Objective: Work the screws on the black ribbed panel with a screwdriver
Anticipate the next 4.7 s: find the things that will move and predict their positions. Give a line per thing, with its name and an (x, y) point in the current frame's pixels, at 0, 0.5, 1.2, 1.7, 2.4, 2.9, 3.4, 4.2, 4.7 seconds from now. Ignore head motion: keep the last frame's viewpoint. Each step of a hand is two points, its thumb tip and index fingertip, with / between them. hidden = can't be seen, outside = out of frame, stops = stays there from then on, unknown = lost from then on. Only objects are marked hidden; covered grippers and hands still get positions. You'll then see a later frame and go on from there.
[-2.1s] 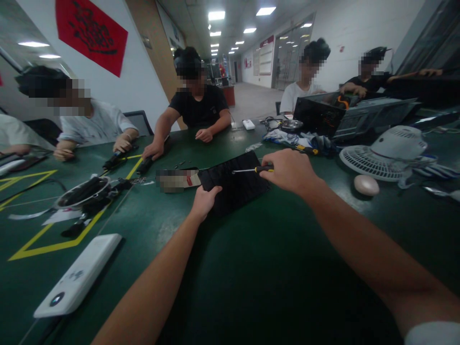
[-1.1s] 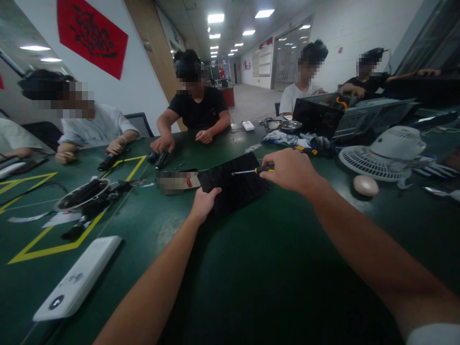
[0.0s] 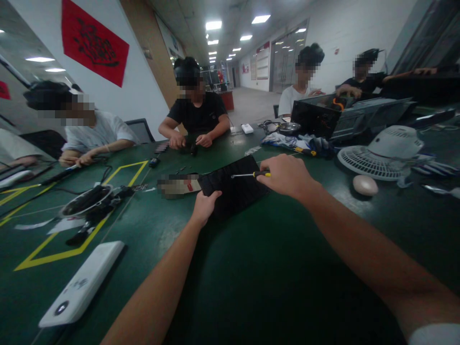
right hand: (259, 176)/(261, 174) (261, 172)/(267, 175) (260, 173)/(264, 175) (259, 175)/(264, 178) (261, 180)/(259, 175) (258, 173)/(265, 183) (262, 172)/(262, 169) (262, 173)/(258, 169) (261, 174)/(258, 170)

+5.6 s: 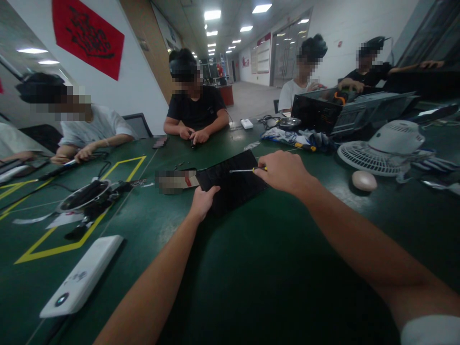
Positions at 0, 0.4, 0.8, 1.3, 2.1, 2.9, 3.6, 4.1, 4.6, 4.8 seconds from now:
right hand: (255, 170)/(260, 172) (261, 176)/(264, 169) (263, 172)/(261, 169) (263, 173)/(259, 168) (261, 169)/(264, 166) (260, 170)/(259, 167) (257, 170)/(261, 172) (264, 170)/(265, 166) stops

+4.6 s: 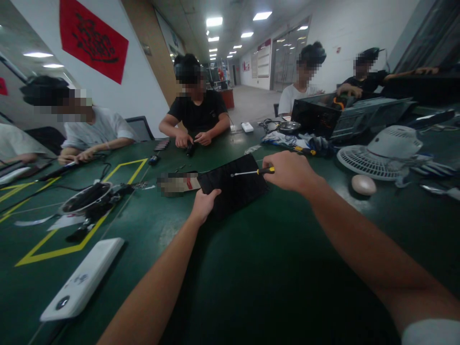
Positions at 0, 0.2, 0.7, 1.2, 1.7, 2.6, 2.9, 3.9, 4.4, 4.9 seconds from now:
right hand: (268, 173)/(265, 171) (265, 174)/(262, 172) (262, 175)/(260, 173) (258, 168)/(264, 171) (265, 172)/(263, 169) (261, 175)/(262, 176) (259, 173)/(264, 171) (260, 177)/(260, 174) (258, 173)/(261, 173) (264, 181)/(263, 173)

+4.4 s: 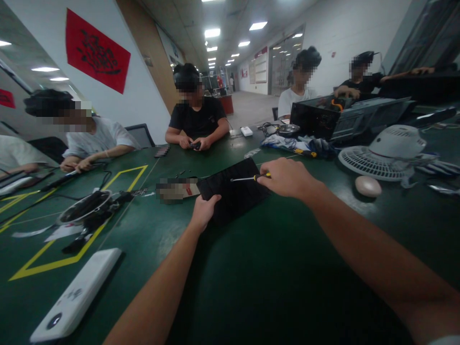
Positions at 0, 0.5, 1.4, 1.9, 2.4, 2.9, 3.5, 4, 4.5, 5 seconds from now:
yellow and black screwdriver: (259, 177) (260, 178) (277, 171) (281, 171) (285, 179) (286, 180) (250, 169) (268, 165) (257, 169) (256, 171)
right hand: (259, 178)/(262, 178) (265, 185)/(264, 177) (270, 178)/(276, 180) (277, 177)/(279, 178) (275, 185)/(282, 189) (276, 188)/(284, 189) (258, 180)/(259, 170) (276, 169)/(271, 164) (266, 170)/(257, 165) (266, 172)/(256, 168)

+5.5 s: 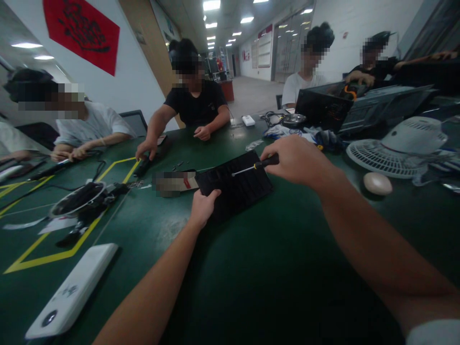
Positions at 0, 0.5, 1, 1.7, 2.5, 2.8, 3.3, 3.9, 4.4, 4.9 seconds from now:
right hand: (268, 166)/(259, 161) (261, 167)/(265, 168) (267, 163)/(268, 161) (263, 165)/(264, 163) (260, 166)/(260, 165) (260, 174)/(260, 165) (267, 168)/(265, 162) (266, 169)/(263, 165) stops

